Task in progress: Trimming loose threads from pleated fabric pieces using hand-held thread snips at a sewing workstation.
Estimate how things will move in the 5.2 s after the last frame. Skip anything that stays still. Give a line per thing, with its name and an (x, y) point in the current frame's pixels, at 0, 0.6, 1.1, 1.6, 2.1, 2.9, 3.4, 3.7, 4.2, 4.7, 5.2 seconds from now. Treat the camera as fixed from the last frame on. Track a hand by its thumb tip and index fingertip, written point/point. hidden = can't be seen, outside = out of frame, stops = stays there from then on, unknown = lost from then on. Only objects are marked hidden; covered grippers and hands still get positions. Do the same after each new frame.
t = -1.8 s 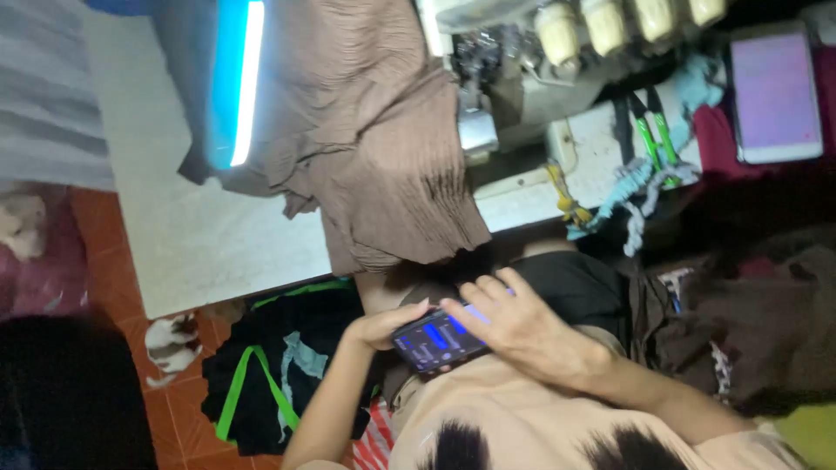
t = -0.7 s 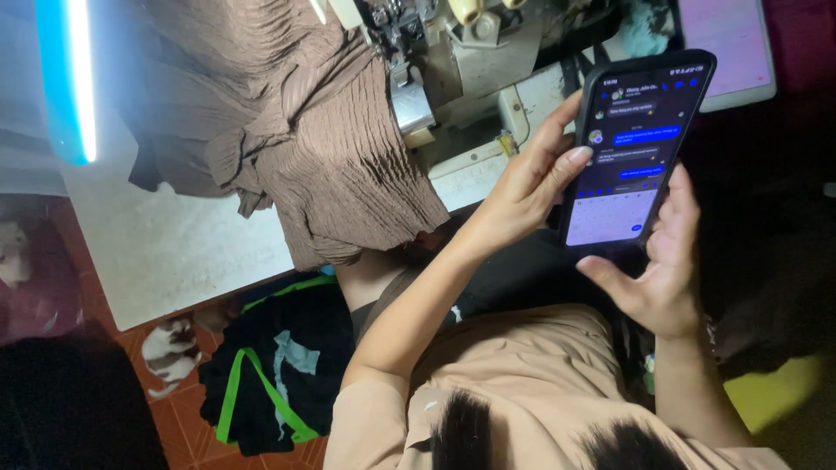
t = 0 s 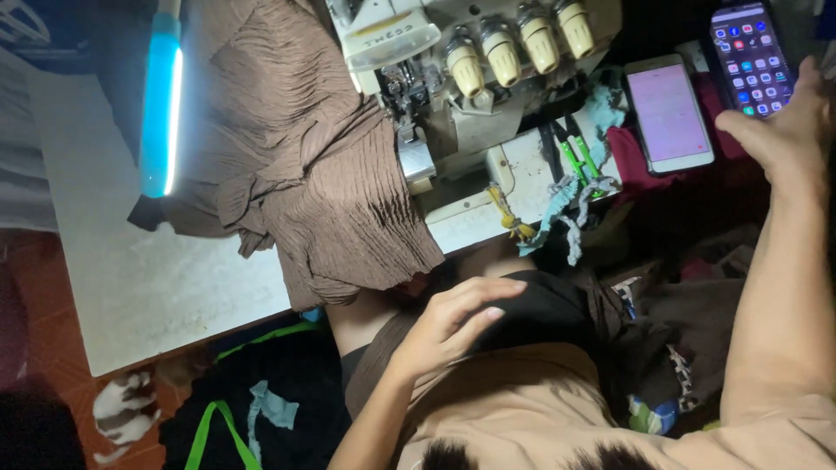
black smartphone: (754, 63) (707, 74) hidden hidden hidden hidden hidden hidden hidden hidden hidden
brown pleated fabric panel: (333, 176) (333, 176) (333, 176) (348, 175) (341, 201) (336, 137) (343, 121) (374, 165) (366, 199) stops
brown pleated fabric strip: hidden hidden hidden (396, 360) (396, 360) (396, 360) (396, 360) (396, 360) (396, 360) (397, 334) (407, 356)
left hand: (498, 313)/(519, 292) (386, 285)/(388, 267) (349, 274)/(350, 264) (306, 255)/(290, 233) (183, 227)/(249, 220) (385, 206)/(381, 172) (390, 164)/(382, 128) (359, 213)/(342, 170) (430, 346)/(426, 329) (374, 337)/(377, 339) (359, 356)/(361, 357)
right hand: (723, 121)/(819, 58) (632, 193)/(633, 188) (401, 240)/(392, 226) (358, 217)/(335, 178) (404, 195)/(399, 234) (428, 202)/(409, 181) (445, 191)/(458, 209) (438, 209)/(434, 208) (639, 320)/(639, 314) (448, 310)/(437, 293) (431, 320)/(411, 314)

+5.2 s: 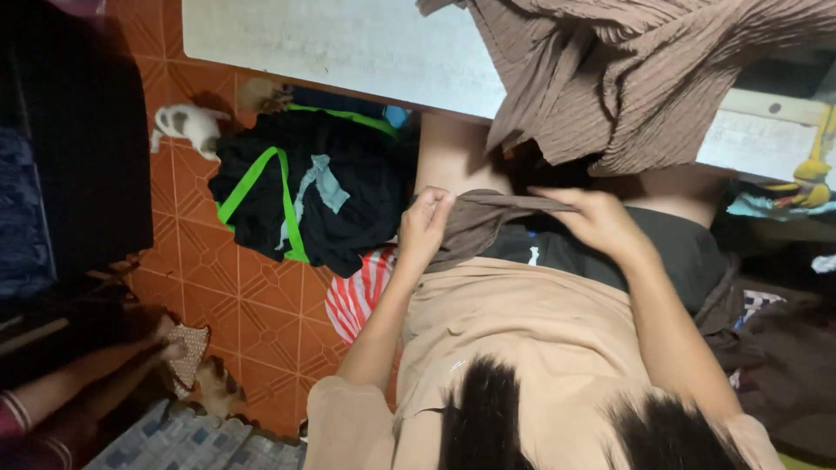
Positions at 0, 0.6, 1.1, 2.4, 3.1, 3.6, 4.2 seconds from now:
brown pleated fabric panel: (627, 65) (627, 65) (627, 65) (627, 65) outside outside outside
brown pleated fabric strip: (477, 219) (474, 213) (326, 144) (718, 70) (729, 45) (752, 50) (769, 54)
left hand: (450, 198)/(450, 199) (459, 193)/(464, 201) (387, 188)/(382, 186) outside outside outside outside
right hand: (552, 210)/(534, 189) (485, 232)/(483, 224) (505, 264)/(507, 202) outside outside/(818, 71) (773, 50)/(772, 60) outside

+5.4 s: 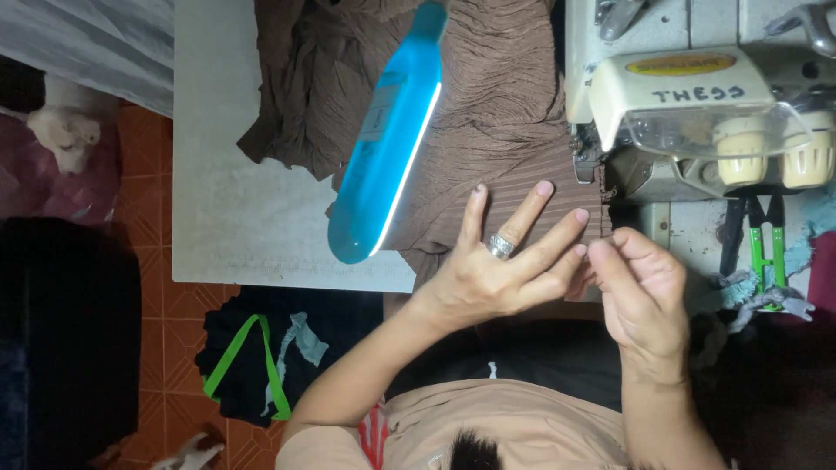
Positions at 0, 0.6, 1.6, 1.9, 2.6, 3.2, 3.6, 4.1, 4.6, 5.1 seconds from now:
brown pleated fabric panel: (490, 117) (495, 89) (460, 276) stops
brown pleated fabric strip: (562, 209) (558, 164) hidden hidden hidden hidden hidden hidden hidden hidden
left hand: (578, 272)/(576, 254) (530, 204)/(567, 176) (362, 236)/(312, 211) (358, 244)/(332, 217) (358, 244)/(341, 222) (359, 242)/(344, 216) (358, 240)/(343, 216) (360, 243)/(344, 221) stops
right hand: (607, 248)/(598, 264) (593, 195)/(590, 245) (547, 246)/(573, 289) (553, 241)/(580, 288) (547, 245)/(577, 284) (546, 247)/(574, 288) (540, 249)/(571, 290) stops

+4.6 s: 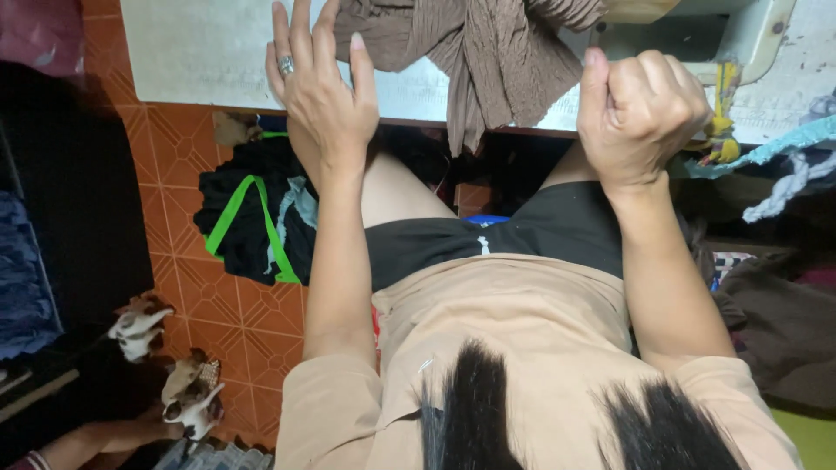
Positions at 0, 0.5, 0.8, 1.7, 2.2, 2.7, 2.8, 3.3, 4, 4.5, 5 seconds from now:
brown pleated fabric strip: hidden hidden hidden hidden hidden hidden hidden (542, 124) (510, 192) (530, 209) (437, 137)
left hand: (352, 37)/(339, 4) (356, 37)/outside (358, 43)/(339, 4) (362, 27)/outside (362, 25)/outside (354, 21)/outside (356, 21)/outside (65, 17)/outside (452, 146)/(467, 142) (499, 214)/(505, 205) outside
right hand: (598, 47)/(623, 104) (601, 49)/(624, 106) (601, 54)/(624, 108) (542, 182)/(535, 188) (547, 148)/(546, 147) (584, 206)/(585, 201) (592, 202)/(593, 195) (559, 120)/(561, 105) (528, 186)/(529, 164) (550, 182)/(547, 169) (513, 215)/(493, 190)

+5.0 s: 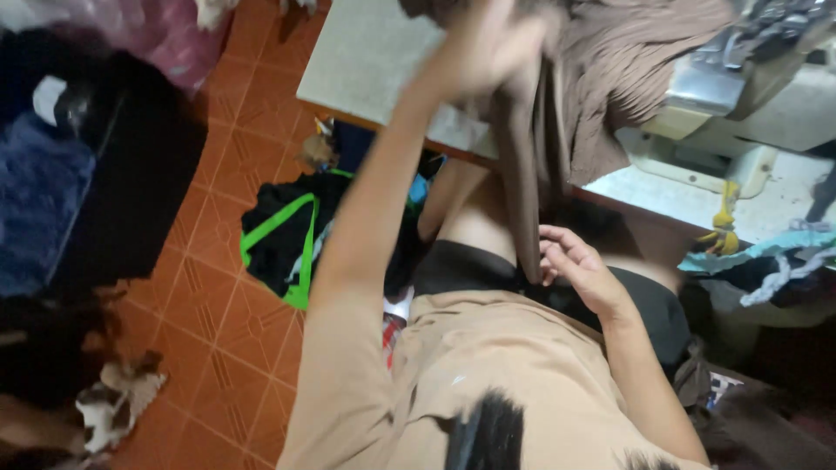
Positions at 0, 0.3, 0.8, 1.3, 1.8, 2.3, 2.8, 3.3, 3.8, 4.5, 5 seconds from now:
brown pleated fabric strip: (520, 163) (535, 150) (552, 223) (562, 223) (488, 262) (473, 258) (469, 244) (512, 222) stops
brown pleated fabric panel: (693, 377) (693, 377) (693, 377) (693, 377) (693, 377) (693, 377) (693, 377) (693, 377) (677, 422) (690, 421) (689, 407)
left hand: (515, 64)/(525, 7) (512, 79)/(526, 37) (447, 101)/(466, 85) (567, 210)/(605, 193) (431, 259)/(444, 228) (411, 260)/(424, 243) (396, 248)/(404, 222) (460, 235)/(455, 223) (482, 241)/(475, 207) (570, 263)/(587, 243) (572, 278)/(590, 260)
right hand: (553, 247)/(539, 229) (534, 273)/(525, 259) (625, 266)/(625, 253) (544, 247)/(574, 205) (548, 280)/(538, 270) (531, 275)/(533, 278) (541, 237)/(536, 234) (671, 323)/(670, 310) (732, 440)/(728, 454) (742, 458)/(746, 464) (701, 412)/(741, 437)

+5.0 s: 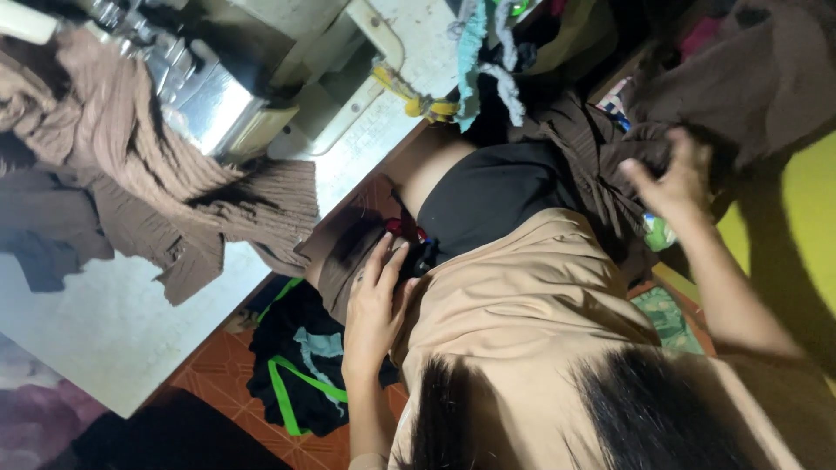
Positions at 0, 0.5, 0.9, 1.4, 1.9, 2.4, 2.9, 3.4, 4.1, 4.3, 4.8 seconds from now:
brown pleated fabric strip: (340, 261) (340, 261) (340, 261) (340, 261) (340, 261) (340, 261) (340, 261) (340, 261) (340, 261) (339, 287) (331, 313)
brown pleated fabric panel: (614, 170) (597, 161) (600, 160) (535, 220) (291, 332) (161, 170) (175, 166) (283, 150) (294, 135) stops
left hand: (415, 279)/(406, 247) (423, 273)/(426, 239) (437, 269)/(433, 236) (507, 311)/(482, 234) (152, 405)/(161, 394) (158, 299)/(116, 279) (166, 290)/(164, 268) (70, 115)/(61, 131) (267, 335)/(265, 323) (338, 322)/(317, 312) (349, 267)/(340, 267)
right hand: (623, 165)/(667, 138) (631, 183)/(654, 153) (625, 137)/(629, 124) (493, 274)/(482, 280) (340, 311)/(326, 307) (257, 176)/(218, 135) (273, 255)/(212, 162) (273, 159)/(255, 154) (355, 212)/(345, 209) (371, 266)/(362, 259) (353, 250)/(352, 241)

